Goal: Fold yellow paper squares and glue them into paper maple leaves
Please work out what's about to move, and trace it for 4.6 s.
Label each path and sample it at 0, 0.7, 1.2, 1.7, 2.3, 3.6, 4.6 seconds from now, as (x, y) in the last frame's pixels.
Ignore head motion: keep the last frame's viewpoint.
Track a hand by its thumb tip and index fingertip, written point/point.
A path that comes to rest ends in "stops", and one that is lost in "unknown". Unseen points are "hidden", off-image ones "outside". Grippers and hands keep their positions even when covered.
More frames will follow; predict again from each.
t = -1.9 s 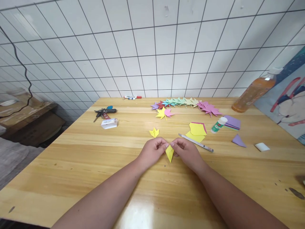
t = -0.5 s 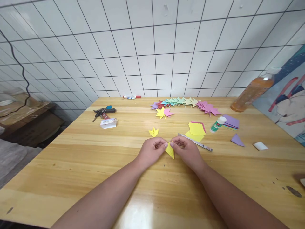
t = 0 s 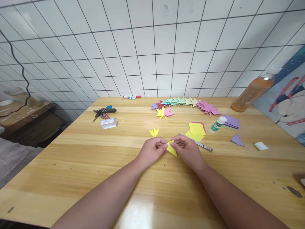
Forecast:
folded yellow paper: (171, 149) (170, 150) (169, 150) (169, 146) (167, 145) (170, 151) (171, 148)
left hand: (169, 145)/(169, 147) (169, 145)/(168, 147) (169, 144)/(168, 147) (169, 146)/(169, 141) (166, 142)/(166, 135) (170, 145)/(167, 141) (170, 143)/(168, 146)
right hand: (171, 143)/(171, 143) (172, 145)/(169, 145) (171, 146)/(169, 145) (173, 145)/(170, 136) (170, 148)/(168, 137) (171, 144)/(170, 143) (173, 143)/(171, 142)

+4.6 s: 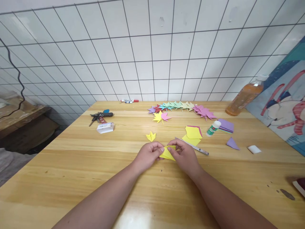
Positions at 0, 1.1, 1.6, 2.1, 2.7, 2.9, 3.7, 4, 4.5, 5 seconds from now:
folded yellow paper: (167, 153) (166, 145) (166, 146) (167, 151) (166, 155) (165, 154) (167, 154) (167, 155) (168, 155) (165, 150)
right hand: (170, 148)/(168, 147) (166, 150)/(167, 139) (171, 143)/(165, 143) (166, 150)/(168, 151) (168, 150)/(165, 149) (168, 151)/(165, 150) (167, 148)/(168, 154) (168, 147)/(170, 155) (168, 148)/(169, 153) (167, 149)/(168, 151)

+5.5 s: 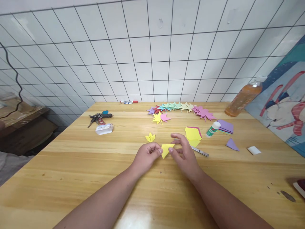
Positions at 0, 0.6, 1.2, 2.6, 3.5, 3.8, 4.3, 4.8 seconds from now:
folded yellow paper: (166, 149) (166, 145) (167, 145) (166, 143) (165, 144) (165, 148) (167, 150) (164, 149)
right hand: (172, 149)/(171, 139) (166, 153)/(163, 153) (166, 149)/(168, 151) (166, 148)/(167, 152) (167, 148)/(166, 150) (169, 150)/(168, 154) (166, 152)/(165, 153) (168, 150)/(164, 148)

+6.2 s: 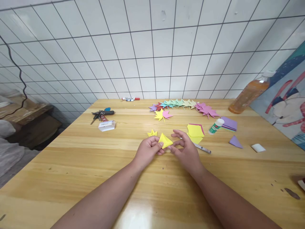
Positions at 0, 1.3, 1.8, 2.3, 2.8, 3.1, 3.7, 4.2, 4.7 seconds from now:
left hand: (166, 143)/(165, 144) (167, 144)/(165, 145) (167, 143)/(165, 144) (168, 144)/(166, 145) (170, 148)/(167, 144) (168, 148)/(166, 141) (166, 148)/(165, 136) (169, 147)/(166, 136) (171, 148)/(167, 141)
right hand: (170, 146)/(172, 133) (169, 146)/(170, 141) (170, 145)/(170, 145) (170, 146)/(168, 146) (170, 147)/(169, 146) (168, 148)/(167, 146) (168, 146)/(167, 147) (169, 143)/(171, 146) (170, 142)/(171, 146)

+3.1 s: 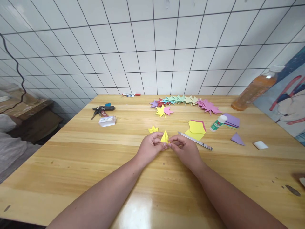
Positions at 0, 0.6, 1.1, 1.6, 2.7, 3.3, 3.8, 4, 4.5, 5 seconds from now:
folded yellow paper: (165, 138) (166, 139) (168, 137) (168, 137) (170, 142) (167, 139) (167, 138) (170, 145) (171, 147) (169, 144)
left hand: (170, 144)/(167, 137) (168, 144)/(166, 132) (171, 143)/(167, 132) (172, 144)/(168, 138) (171, 148)/(166, 150) (165, 138)/(163, 139) (168, 140)/(167, 143) (170, 145)/(166, 148) (170, 144)/(169, 146) (167, 141)/(166, 141)
right hand: (169, 144)/(168, 142) (170, 142)/(169, 143) (171, 139)/(172, 143) (171, 139)/(172, 143) (173, 141)/(172, 139) (172, 142)/(175, 147) (171, 141)/(173, 142) (171, 141)/(171, 139) (171, 141)/(169, 139) (174, 141)/(169, 134)

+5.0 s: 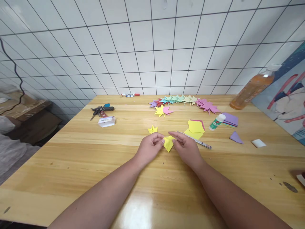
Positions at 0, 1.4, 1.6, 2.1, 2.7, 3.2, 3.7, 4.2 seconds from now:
left hand: (166, 141)/(165, 140) (165, 137)/(163, 137) (165, 138)/(163, 137) (167, 139)/(165, 139) (166, 138)/(164, 138) (167, 139)/(166, 139) (171, 145)/(168, 137) (169, 142)/(165, 133)
right hand: (173, 141)/(168, 133) (172, 142)/(167, 140) (172, 142)/(168, 141) (170, 143)/(169, 135) (170, 141)/(170, 134) (170, 143)/(167, 141) (170, 143)/(168, 142) (169, 141)/(169, 140)

